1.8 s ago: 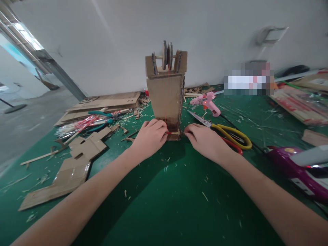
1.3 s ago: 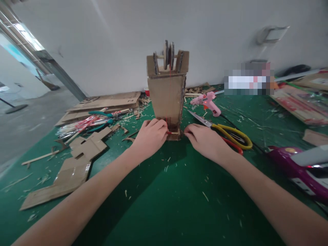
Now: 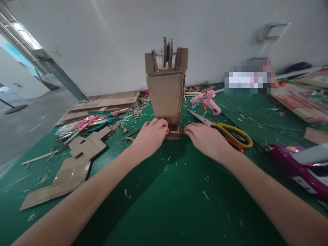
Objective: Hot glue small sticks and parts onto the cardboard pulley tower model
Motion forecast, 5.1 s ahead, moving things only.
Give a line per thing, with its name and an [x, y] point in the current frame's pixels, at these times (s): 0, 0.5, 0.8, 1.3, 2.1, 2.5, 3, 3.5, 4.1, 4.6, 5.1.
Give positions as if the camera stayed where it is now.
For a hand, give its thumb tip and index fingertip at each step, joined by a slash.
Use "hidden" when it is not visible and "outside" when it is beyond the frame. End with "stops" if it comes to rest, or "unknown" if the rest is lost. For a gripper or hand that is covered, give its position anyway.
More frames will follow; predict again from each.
left hand: [167, 132]/[165, 134] [168, 132]/[165, 134] [167, 133]/[165, 133] [167, 131]/[165, 133] [169, 131]/[167, 134] [168, 131]/[171, 127] [168, 126]/[170, 126] [169, 132]/[169, 134] stops
right hand: [188, 131]/[185, 134] [187, 132]/[186, 134] [187, 132]/[186, 133] [187, 131]/[186, 133] [187, 132]/[186, 133] [187, 131]/[186, 133] [188, 131]/[187, 132] [188, 131]/[187, 132] [188, 131]/[186, 130] [190, 132]/[184, 129] [190, 133]/[183, 128]

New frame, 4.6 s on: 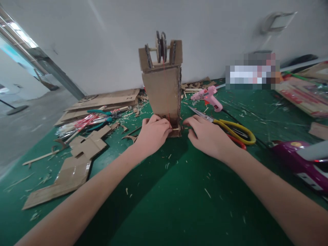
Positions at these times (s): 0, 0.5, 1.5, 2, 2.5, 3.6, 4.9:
cardboard pulley tower model: [163, 91] [164, 91] [163, 91] [161, 90] [165, 92] [168, 93] [169, 95]
left hand: [171, 129]/[170, 132] [167, 130]/[168, 133] [170, 129]/[170, 133] [169, 136]/[166, 130] [164, 128]/[166, 131] [159, 116]/[150, 125] [146, 125]/[146, 127]
right hand: [191, 129]/[185, 126] [191, 130]/[184, 125] [188, 132]/[180, 127] [184, 133]/[178, 127] [176, 132]/[174, 129] [175, 131]/[173, 131] [176, 131]/[178, 130]

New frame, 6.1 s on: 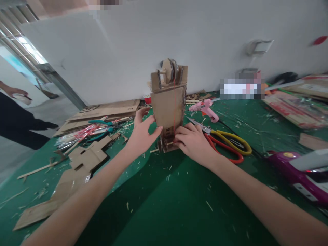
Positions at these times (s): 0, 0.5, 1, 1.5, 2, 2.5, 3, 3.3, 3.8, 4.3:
cardboard pulley tower model: [169, 111] [169, 110] [167, 110] [167, 111] [167, 110] [169, 109] [169, 110] [168, 110] [169, 110] [152, 111]
left hand: [161, 127]/[161, 122] [160, 127]/[160, 122] [161, 127]/[161, 120] [160, 127]/[160, 121] [160, 127]/[161, 120] [161, 127]/[162, 122] [161, 127]/[163, 123] [161, 127]/[162, 122] [161, 127]/[160, 123] [164, 128]/[156, 126]
right hand: [175, 142]/[177, 143] [174, 141]/[178, 144] [181, 142]/[178, 143] [177, 141]/[178, 143] [179, 141]/[177, 140] [180, 140]/[177, 140] [181, 140]/[170, 135] [177, 140]/[173, 138] [175, 141]/[171, 140] [173, 147]/[175, 133]

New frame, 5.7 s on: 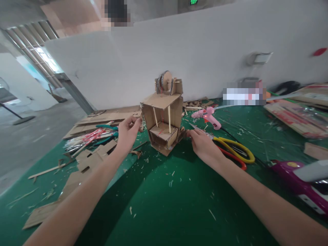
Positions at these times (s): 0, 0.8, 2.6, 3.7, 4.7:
cardboard pulley tower model: [163, 119] [168, 126] [159, 128] [156, 127] [158, 128]
left hand: [141, 120]/[141, 127] [146, 132]/[162, 123] [134, 119]/[150, 117] [134, 119]/[153, 118] [138, 123]/[156, 122]
right hand: [195, 139]/[187, 138] [191, 135]/[186, 135] [190, 133]/[190, 138] [187, 141]/[186, 143] [189, 137]/[187, 138]

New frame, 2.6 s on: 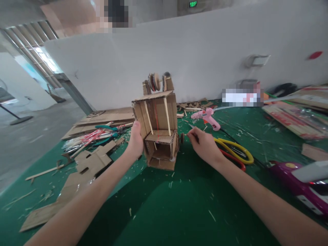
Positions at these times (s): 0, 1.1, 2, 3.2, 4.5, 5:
cardboard pulley tower model: [158, 128] [156, 128] [158, 129] [162, 131] [167, 132] [168, 131]
left hand: [134, 119]/[150, 118] [134, 119]/[153, 119] [138, 124]/[156, 122] [141, 118]/[155, 118] [151, 123]/[159, 125] [154, 121]/[163, 119]
right hand: [189, 134]/[189, 138] [187, 142]/[185, 144] [189, 138]/[187, 139] [187, 146]/[187, 149] [189, 140]/[187, 143] [189, 137]/[186, 140]

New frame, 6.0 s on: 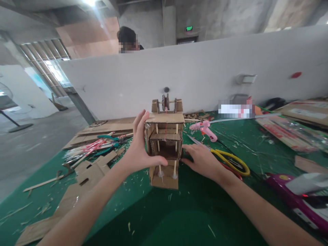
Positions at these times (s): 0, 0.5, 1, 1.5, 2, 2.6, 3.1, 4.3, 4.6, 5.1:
left hand: [167, 166]/[148, 113] [169, 169]/[161, 130] [166, 159]/[161, 123] [166, 159]/[162, 124] [166, 158]/[164, 125] [159, 150]/[159, 121] [160, 152]/[159, 122] [163, 155]/[159, 121] [161, 152]/[160, 123] [148, 142]/[151, 122]
right hand: [183, 158]/[180, 149] [186, 156]/[184, 150] [185, 156]/[185, 150] [184, 155]/[189, 157] [183, 154]/[190, 158] [184, 160]/[182, 145] [185, 157]/[185, 151] [184, 154]/[181, 146] [184, 153]/[181, 147] [183, 153]/[184, 150]

